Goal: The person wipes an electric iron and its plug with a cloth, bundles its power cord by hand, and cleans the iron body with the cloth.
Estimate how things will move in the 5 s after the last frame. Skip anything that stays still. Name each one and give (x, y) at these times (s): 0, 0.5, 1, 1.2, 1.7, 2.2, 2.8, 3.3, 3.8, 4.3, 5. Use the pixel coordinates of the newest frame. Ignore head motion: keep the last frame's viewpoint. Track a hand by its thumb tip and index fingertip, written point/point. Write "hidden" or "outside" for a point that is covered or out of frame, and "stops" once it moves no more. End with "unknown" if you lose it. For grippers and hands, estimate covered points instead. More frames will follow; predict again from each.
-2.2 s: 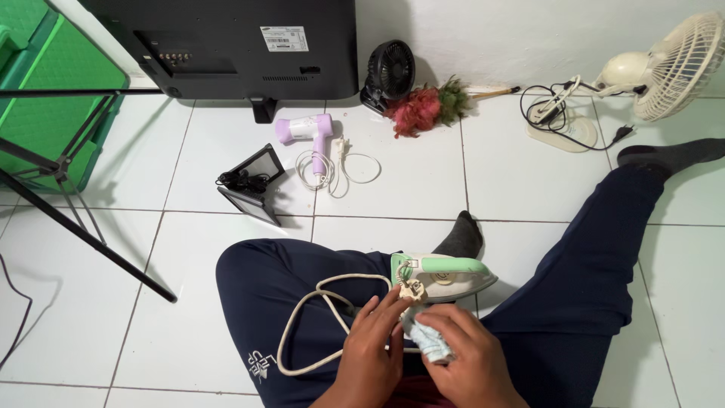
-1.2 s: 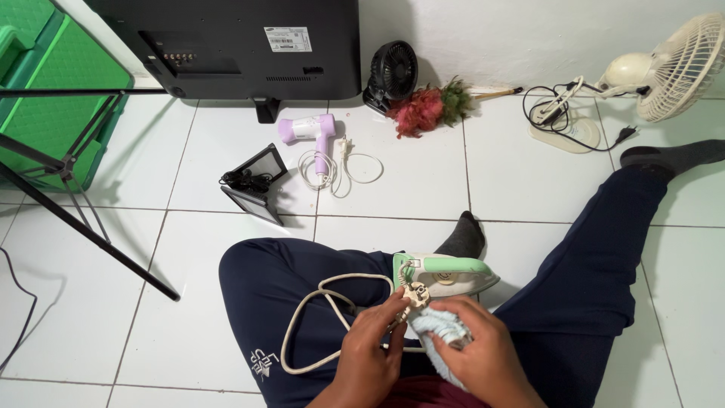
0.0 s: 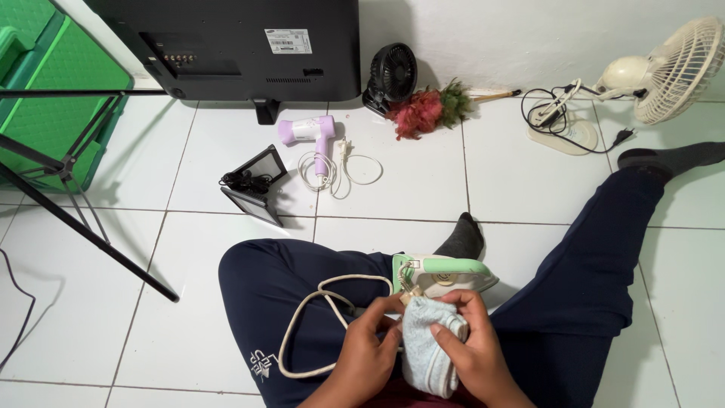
light blue cloth: (431, 342) (429, 336) (423, 325) (422, 325) (443, 309) (434, 326) (420, 328) (395, 364) (438, 314) (411, 339) (403, 350)
left hand: (400, 329)/(405, 302) (416, 342)/(418, 313) (411, 340)/(412, 310) (397, 324)/(402, 303) (392, 316)/(389, 291) (396, 321)/(389, 283) (387, 331)/(381, 276) (375, 324)/(379, 275) (365, 299)/(385, 277) (347, 292)/(384, 278) (347, 294)/(379, 275)
right hand: (435, 329)/(441, 302) (451, 400)/(453, 310) (411, 364)/(447, 287) (417, 337)/(434, 302) (441, 325)/(455, 288) (435, 337)/(435, 297) (424, 345)/(418, 302) (405, 383)/(392, 345) (437, 321)/(446, 288) (417, 352)/(412, 314) (404, 366)/(401, 327)

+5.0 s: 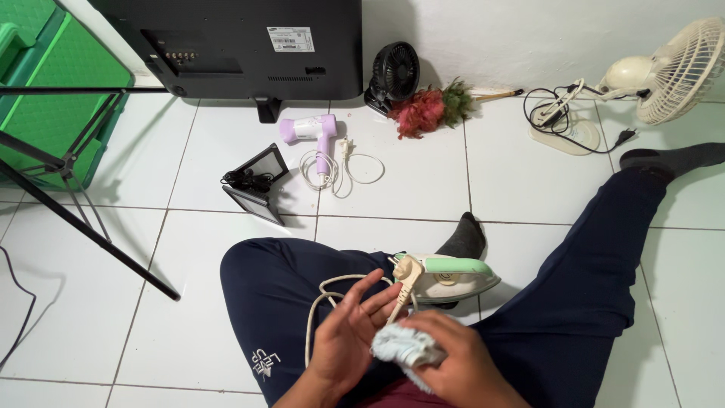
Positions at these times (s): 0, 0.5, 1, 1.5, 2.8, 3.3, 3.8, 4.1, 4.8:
light blue cloth: (406, 348) (428, 336) (441, 323) (425, 344) (417, 359) (451, 320) (471, 263) stops
cream power cord with plug: (340, 309) (340, 309) (341, 311) (344, 308) (359, 311) (369, 319) (370, 319) (360, 303) (364, 275)
left hand: (350, 292)/(382, 273) (389, 308)/(394, 281) (392, 308)/(399, 285) (378, 300)/(386, 287) (398, 305)/(398, 275) (373, 282)/(372, 264) (388, 283)/(372, 255) (411, 361)/(401, 331) (338, 263)/(350, 252)
right hand: (406, 364)/(403, 326) (426, 344)/(425, 305) (439, 326)/(442, 293) (420, 347)/(418, 313) (405, 359)/(403, 330) (443, 310)/(449, 284) (477, 276)/(476, 247) (474, 278)/(473, 248) (474, 281)/(472, 251)

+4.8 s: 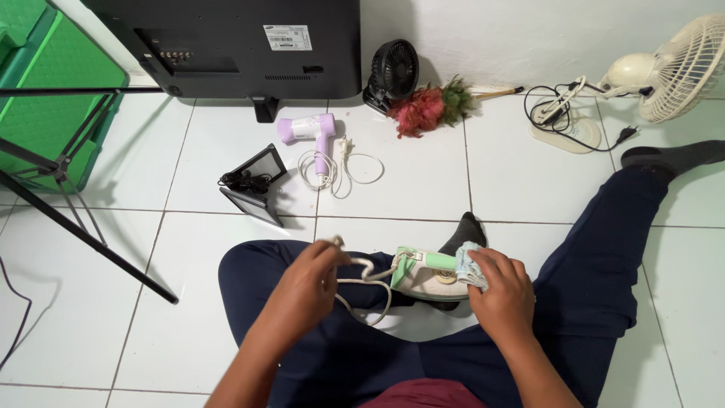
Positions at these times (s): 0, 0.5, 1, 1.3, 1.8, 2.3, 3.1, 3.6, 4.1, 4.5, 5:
cream power cord with plug: (362, 280) (383, 236) (343, 218) (335, 219) (344, 232) (352, 241) (364, 251) (348, 248) (338, 252) (337, 251) (346, 243)
left hand: (336, 268)/(348, 257) (371, 227)/(380, 231) (326, 247)/(342, 214) (325, 253)/(330, 230) (380, 322)/(367, 301) (345, 241)/(338, 222) (335, 223)/(344, 231) (282, 246)/(296, 248) (322, 270)/(317, 272) (306, 274)/(283, 251) (326, 257)/(315, 256)

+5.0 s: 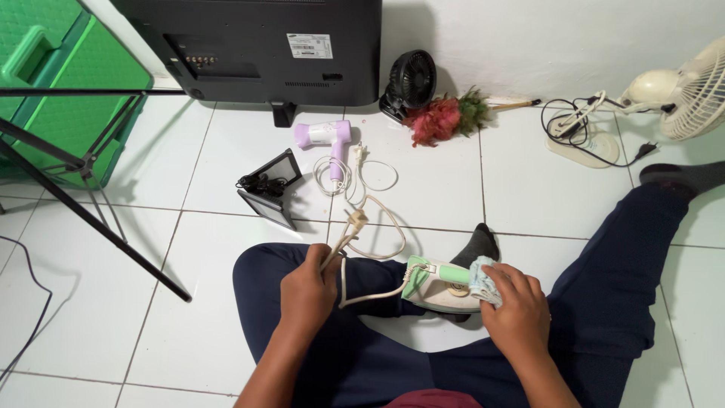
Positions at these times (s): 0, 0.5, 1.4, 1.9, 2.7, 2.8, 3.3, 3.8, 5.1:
light blue cloth: (485, 281) (473, 311) (464, 359) (490, 343) (425, 371) (426, 375) (440, 365) (469, 295) (501, 274)
cream power cord with plug: (359, 246) (370, 264) (403, 297) (405, 288) (397, 294) (399, 298) (392, 301) (376, 295) (375, 293)
green and white electric iron: (447, 287) (446, 305) stops
left hand: (339, 259)/(328, 257) (342, 282)/(331, 279) (421, 345)/(414, 325) (395, 329)/(398, 291) (384, 339)/(389, 294) (386, 333)/(392, 291) (376, 333)/(384, 293) (354, 321)/(366, 283) (358, 318)/(366, 284)
right hand: (486, 300)/(485, 269) (466, 302)/(473, 269) (472, 346)/(438, 286) (504, 324)/(479, 277) (429, 369)/(412, 320) (428, 375)/(408, 333) (431, 361)/(421, 300) (477, 288)/(482, 258) (521, 270)/(519, 242)

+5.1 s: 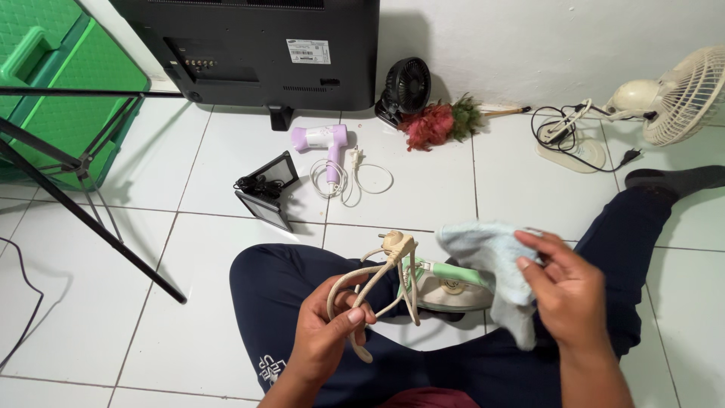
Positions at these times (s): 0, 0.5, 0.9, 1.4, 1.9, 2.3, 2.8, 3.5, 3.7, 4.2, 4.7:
light blue cloth: (498, 270) (483, 277) (460, 271) (449, 276) (452, 279) (455, 292) (425, 306) (418, 303) (420, 308) (423, 306) (445, 307)
cream power cord with plug: (376, 286) (366, 279) (370, 280) (371, 278) (372, 280) (359, 284) (363, 267) stops
left hand: (359, 310)/(366, 278) (346, 302)/(352, 267) (349, 300)/(354, 267) (351, 299)/(355, 265) (354, 298)/(359, 266) (349, 287)/(343, 264) (423, 339)/(423, 285) (378, 291)/(391, 287) (395, 297)/(398, 277) (423, 354)/(404, 285) (419, 362)/(382, 280)
right hand: (517, 265)/(516, 239) (538, 249)/(547, 211) (497, 250)/(493, 231) (491, 295)/(479, 293) (476, 270)/(480, 261) (463, 289)/(469, 268) (449, 295)/(431, 274) (468, 298)/(475, 260) (451, 311)/(455, 281) (428, 330)/(433, 284) (471, 307)/(465, 264)

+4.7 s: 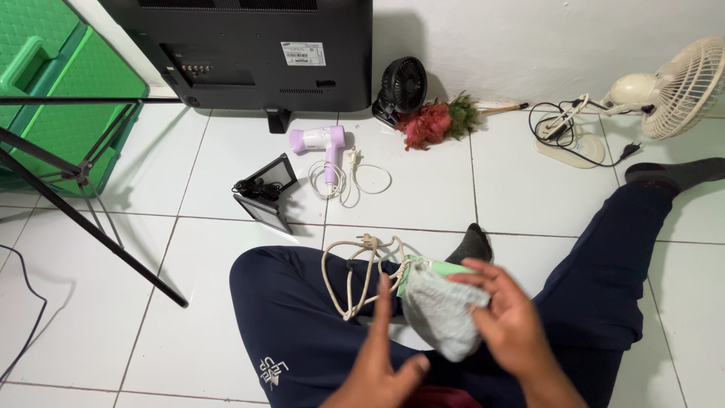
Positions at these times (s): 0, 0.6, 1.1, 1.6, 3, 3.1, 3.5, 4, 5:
light blue cloth: (444, 308) (459, 274) (465, 273) stops
cream power cord with plug: (361, 271) (364, 267) (361, 271) (384, 305) (397, 309) (399, 310) (387, 311) (374, 320) (408, 330)
left hand: (420, 365)/(381, 283) (380, 313)/(371, 279) (368, 301)/(366, 287) (398, 349)/(388, 301) (364, 307)/(362, 287) (369, 313)/(362, 294) (358, 303)/(384, 299) (379, 338)/(379, 337) (437, 404)/(419, 377)
right hand: (471, 308)/(464, 264) (483, 256)/(480, 241) (411, 310)/(400, 290) (410, 319)/(402, 319) (471, 353)/(437, 349) (467, 359)/(436, 356) (446, 378)/(422, 384) (454, 361)/(428, 308) (420, 342)/(404, 302)

